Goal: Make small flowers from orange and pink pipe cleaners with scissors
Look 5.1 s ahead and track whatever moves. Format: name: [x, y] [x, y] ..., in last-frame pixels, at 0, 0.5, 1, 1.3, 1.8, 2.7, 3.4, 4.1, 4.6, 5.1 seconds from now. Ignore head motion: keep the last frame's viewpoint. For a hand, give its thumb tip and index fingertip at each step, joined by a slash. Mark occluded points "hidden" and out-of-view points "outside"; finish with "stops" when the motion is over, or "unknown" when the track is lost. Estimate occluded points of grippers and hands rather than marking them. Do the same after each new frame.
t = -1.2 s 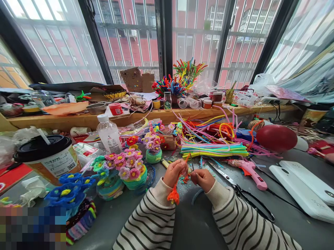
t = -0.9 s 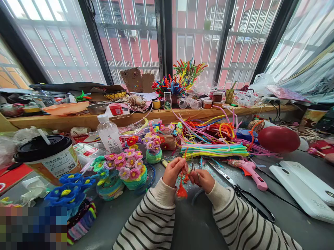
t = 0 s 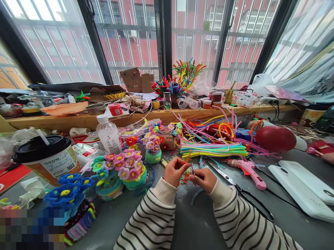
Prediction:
orange pipe cleaner flower: [184, 176] [185, 179] [187, 180] [187, 180] [183, 182] [189, 186] [187, 188] [188, 188] [189, 188] [187, 190]
small metal snip scissors: [193, 172] [197, 167] [196, 167] [194, 169] [192, 169] stops
left hand: [190, 165]/[185, 166] [190, 164]/[191, 167] [193, 167]/[192, 167] [191, 166]/[189, 166] [190, 164]/[187, 166] [191, 164]/[189, 168] [191, 164]/[187, 169] [191, 164]/[186, 170] [192, 166]/[189, 172] [192, 166]/[188, 172]
right hand: [189, 176]/[195, 186] [193, 168]/[198, 180] [192, 169]/[195, 181] [192, 171]/[192, 180] [190, 176]/[190, 182] [190, 175]/[193, 186] [191, 175]/[193, 188] [188, 175]/[194, 187] [192, 174]/[192, 187] [193, 173]/[192, 187]

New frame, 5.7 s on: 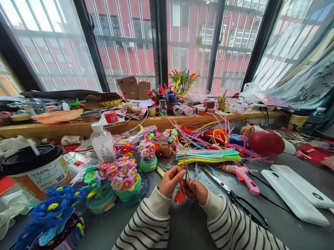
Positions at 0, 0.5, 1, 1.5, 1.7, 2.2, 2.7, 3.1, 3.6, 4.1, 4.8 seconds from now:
orange pipe cleaner flower: [180, 195] [182, 195] [179, 195] [179, 195] [179, 195] [182, 196] [180, 199] [180, 199] [181, 198] [180, 199] [176, 202]
small metal snip scissors: [187, 178] [186, 180] [188, 181] [188, 179] [187, 180] [187, 181] [187, 180] [187, 180] [188, 179] [188, 176] [190, 171]
right hand: [191, 181]/[185, 196] [185, 182]/[188, 195] [189, 183]/[187, 197] [187, 182]/[187, 195] [185, 182]/[189, 194] [185, 182]/[189, 194] [189, 182]/[189, 195] [188, 182]/[189, 194] [188, 182]/[189, 194] [187, 179]/[190, 193] [190, 176]/[193, 190]

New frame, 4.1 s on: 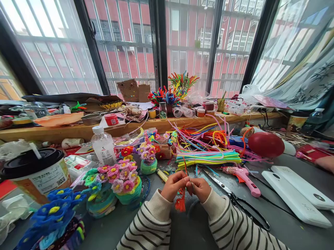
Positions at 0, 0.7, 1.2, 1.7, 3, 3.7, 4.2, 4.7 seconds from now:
orange pipe cleaner flower: [181, 202] [177, 205] [176, 206] [175, 206] [176, 208] [178, 208] [190, 205] [173, 161]
small metal snip scissors: [188, 178] [190, 173] [191, 174] [194, 171] [189, 176] [195, 169] [200, 172] [197, 173]
left hand: [189, 178]/[185, 184] [188, 180]/[184, 185] [188, 182]/[183, 187] [187, 180]/[182, 186] [188, 183]/[183, 188] [188, 182]/[182, 185] [189, 178]/[187, 185] [178, 170]/[179, 164]
right hand: [188, 181]/[191, 195] [191, 178]/[193, 193] [193, 179]/[190, 193] [194, 176]/[192, 190] [190, 182]/[187, 194] [190, 174]/[195, 190] [192, 172]/[191, 175] [190, 173]/[189, 176]

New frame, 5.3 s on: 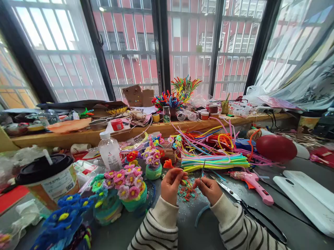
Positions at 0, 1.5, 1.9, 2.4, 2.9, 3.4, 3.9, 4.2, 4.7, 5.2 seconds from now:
orange pipe cleaner flower: [169, 165] [169, 159] [164, 159] [162, 159] [160, 158] [158, 159] [157, 165] [158, 172] [166, 177] [163, 174]
small metal snip scissors: [202, 174] hidden [186, 200] [186, 198] [187, 193] [190, 185] [191, 182] [192, 179] [193, 178] [195, 176]
left hand: [182, 172]/[180, 169] [176, 169]/[175, 168] [173, 168]/[170, 167] [171, 168]/[169, 166] [170, 168]/[168, 166] [169, 168]/[168, 166] [170, 168]/[170, 164] [172, 169]/[173, 165] [179, 171]/[178, 164] [174, 169]/[174, 162]

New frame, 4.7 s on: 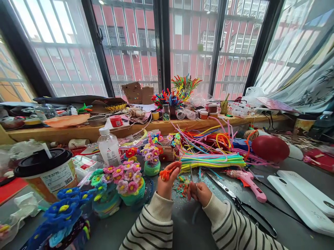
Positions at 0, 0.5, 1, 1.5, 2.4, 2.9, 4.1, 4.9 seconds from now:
orange pipe cleaner flower: [165, 175] [162, 172] [179, 179] [180, 181] [183, 188] [185, 181] [185, 181] [185, 187]
small metal snip scissors: [192, 176] [193, 175] [198, 178] [197, 175] [188, 188] [191, 180] [192, 178] [191, 181]
left hand: [178, 170]/[177, 163] [174, 167]/[173, 161] [179, 170]/[178, 160] [181, 171]/[183, 170] [187, 175]/[180, 176] [187, 174]/[185, 177] [188, 176]/[187, 178] [187, 180]/[186, 182]
right hand: [191, 181]/[189, 201] [191, 179]/[191, 198] [188, 182]/[188, 188] [192, 179]/[188, 187] [186, 195]/[187, 204] [188, 184]/[189, 197] [188, 183]/[193, 200] [188, 184]/[192, 202]

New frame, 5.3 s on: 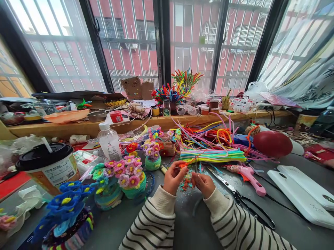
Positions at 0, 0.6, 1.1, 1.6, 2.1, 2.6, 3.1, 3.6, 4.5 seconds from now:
orange pipe cleaner flower: [183, 166] [185, 167] [187, 168] [186, 168] [187, 168] [183, 169] [183, 165] [181, 166] [177, 169]
small metal snip scissors: [196, 169] [190, 175] [191, 175] [191, 174] [191, 174] [191, 175] [191, 174] [190, 176] [188, 177]
left hand: [186, 168]/[185, 163] [188, 170]/[184, 167] [190, 172]/[186, 168] [190, 171]/[185, 167] [190, 170]/[187, 168] [183, 166]/[184, 165] [186, 167]/[182, 163] [184, 167]/[180, 165] [181, 168]/[180, 167]
right hand: [193, 173]/[193, 188] [189, 179]/[186, 193] [190, 178]/[188, 194] [190, 177]/[186, 192] [190, 178]/[188, 193] [188, 179]/[190, 191] [188, 178]/[190, 190] [187, 179]/[190, 192] [186, 181]/[192, 196]

